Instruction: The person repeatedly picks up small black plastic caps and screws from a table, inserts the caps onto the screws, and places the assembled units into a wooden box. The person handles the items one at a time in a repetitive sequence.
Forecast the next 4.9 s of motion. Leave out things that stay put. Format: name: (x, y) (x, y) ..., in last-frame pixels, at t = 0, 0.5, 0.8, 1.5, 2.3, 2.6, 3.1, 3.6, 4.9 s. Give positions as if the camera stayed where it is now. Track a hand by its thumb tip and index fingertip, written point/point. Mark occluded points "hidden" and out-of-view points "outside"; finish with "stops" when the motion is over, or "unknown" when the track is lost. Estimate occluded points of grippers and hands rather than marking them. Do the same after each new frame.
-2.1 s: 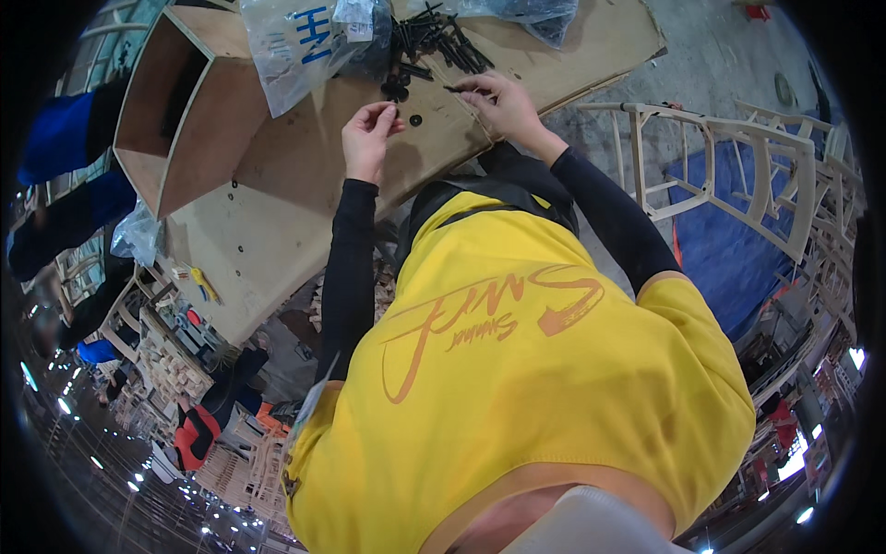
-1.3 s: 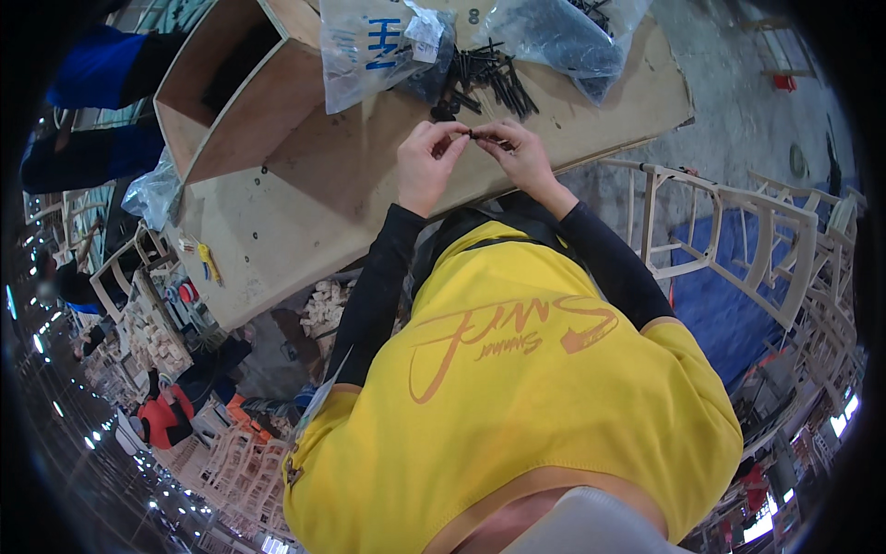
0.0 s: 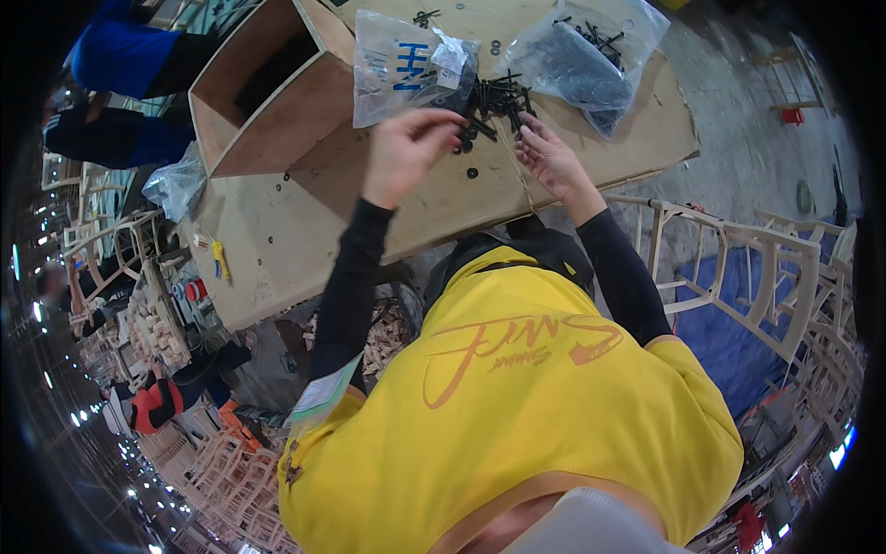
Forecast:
black screw: (522, 133) (498, 169) hidden hidden hidden hidden hidden hidden hidden
black screw: hidden hidden hidden (546, 119) (485, 153) (482, 154) (446, 137) hidden hidden
black screw: hidden hidden hidden hidden hidden hidden hidden (493, 131) (470, 136)
left hand: (451, 127)/(457, 119) (499, 163)/(496, 154) (447, 122)/(446, 117) (461, 146)/(460, 132) (464, 145)/(468, 139) (468, 152)/(466, 144) (452, 144)/(447, 136) (394, 108)/(401, 93) (456, 137)/(452, 128)
right hand: (526, 129)/(519, 119) (506, 162)/(498, 165) (504, 148)/(498, 146) (537, 118)/(541, 114) (486, 159)/(485, 149) (487, 162)/(487, 152) (485, 154)/(487, 141) (503, 135)/(508, 127) (472, 146)/(471, 135)

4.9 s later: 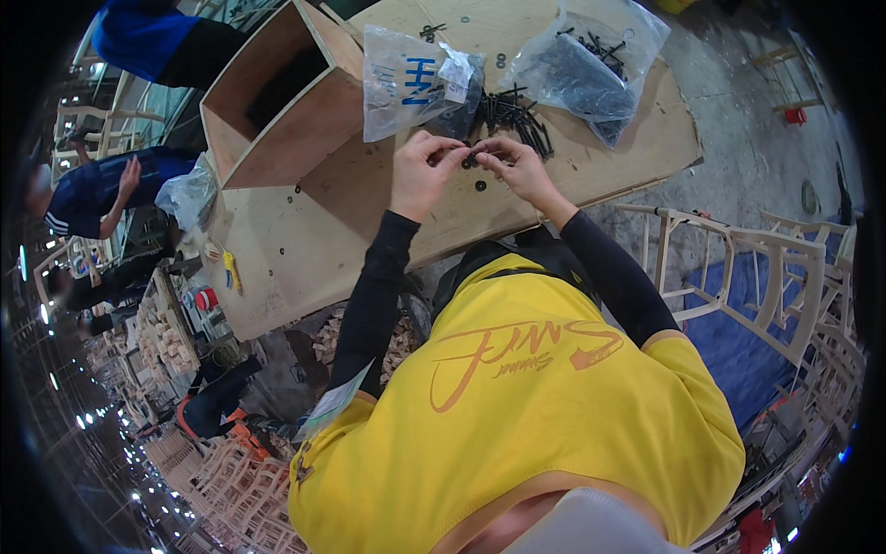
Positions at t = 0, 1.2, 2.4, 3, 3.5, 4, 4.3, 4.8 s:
black screw: hidden hidden hidden hidden (523, 131) (493, 149) (491, 151) (463, 148)
black plastic cap: hidden hidden hidden (418, 171) (462, 155) (479, 148) (478, 150) (470, 151)
left hand: (463, 152)/(458, 142) (480, 161)/(477, 148) (419, 136)/(413, 128) (428, 167)/(431, 155) (461, 154)/(467, 146) (474, 145)/(481, 137) (473, 147)/(476, 140) (453, 142)/(447, 134)
right hand: (479, 159)/(477, 149) (490, 151)/(481, 152) (532, 149)/(546, 136) (546, 151)/(548, 142) (520, 136)/(518, 130) (496, 158)/(493, 148) stops

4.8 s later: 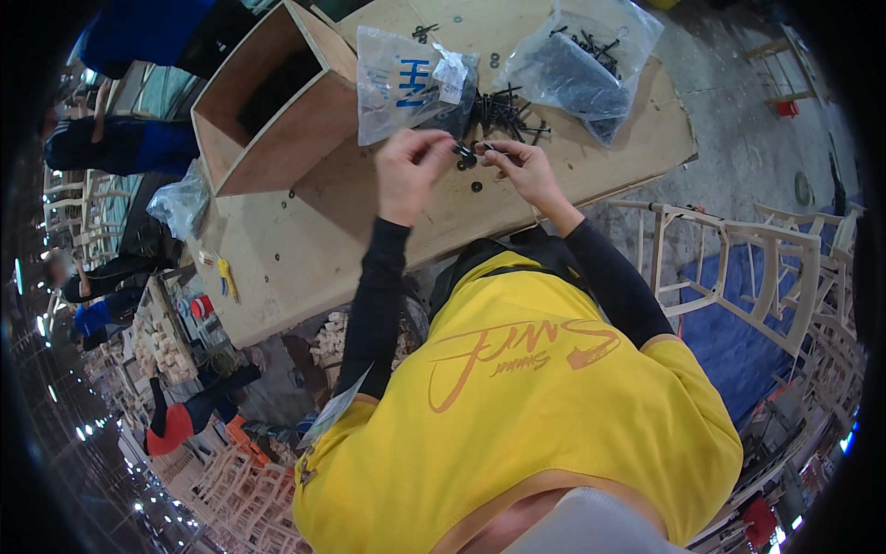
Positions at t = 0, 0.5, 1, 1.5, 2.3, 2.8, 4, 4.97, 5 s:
black screw: hidden hidden hidden hidden (549, 138) (512, 151) (497, 167) (269, 62) (265, 64)
black plastic cap: hidden hidden hidden hidden hidden hidden (491, 167) (284, 66) (280, 66)
left hand: (449, 144)/(444, 136) (427, 124)/(430, 114) (478, 155)/(476, 147) (301, 89)/(289, 81) (470, 165)/(465, 157) (466, 145)/(476, 147) (492, 168)/(489, 163) (249, 54)/(246, 59) (238, 54)/(235, 59)
right hand: (489, 155)/(483, 146) (488, 153)/(477, 144) (484, 164)/(474, 155) (539, 144)/(529, 121) (552, 142)/(555, 142) (512, 153)/(510, 147) (500, 173)/(501, 162) (516, 160)/(512, 153) (515, 161)/(511, 155)

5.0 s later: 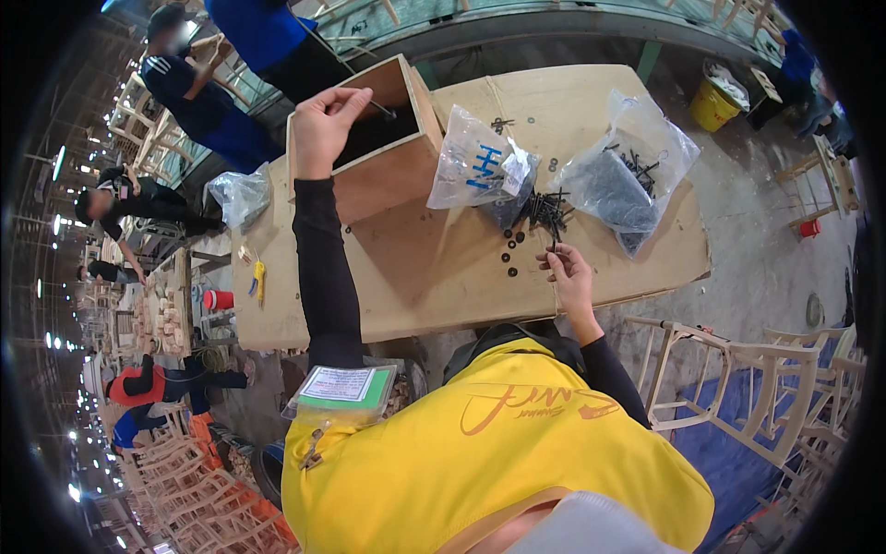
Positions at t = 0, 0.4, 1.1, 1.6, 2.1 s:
black screw: (554, 247) (540, 250) (529, 257) (525, 257) (477, 197)
black plastic cap: hidden (454, 179) (521, 251) (521, 254) (483, 204)
left hand: (364, 90)/(358, 93) (447, 175)/(460, 165) (519, 246)/(520, 243) (522, 247)/(523, 241) (464, 185)/(459, 180)
right hand: (551, 255)/(549, 249) (540, 257)/(537, 249) (527, 265)/(526, 253) (526, 266)/(525, 255) (537, 262)/(546, 245)

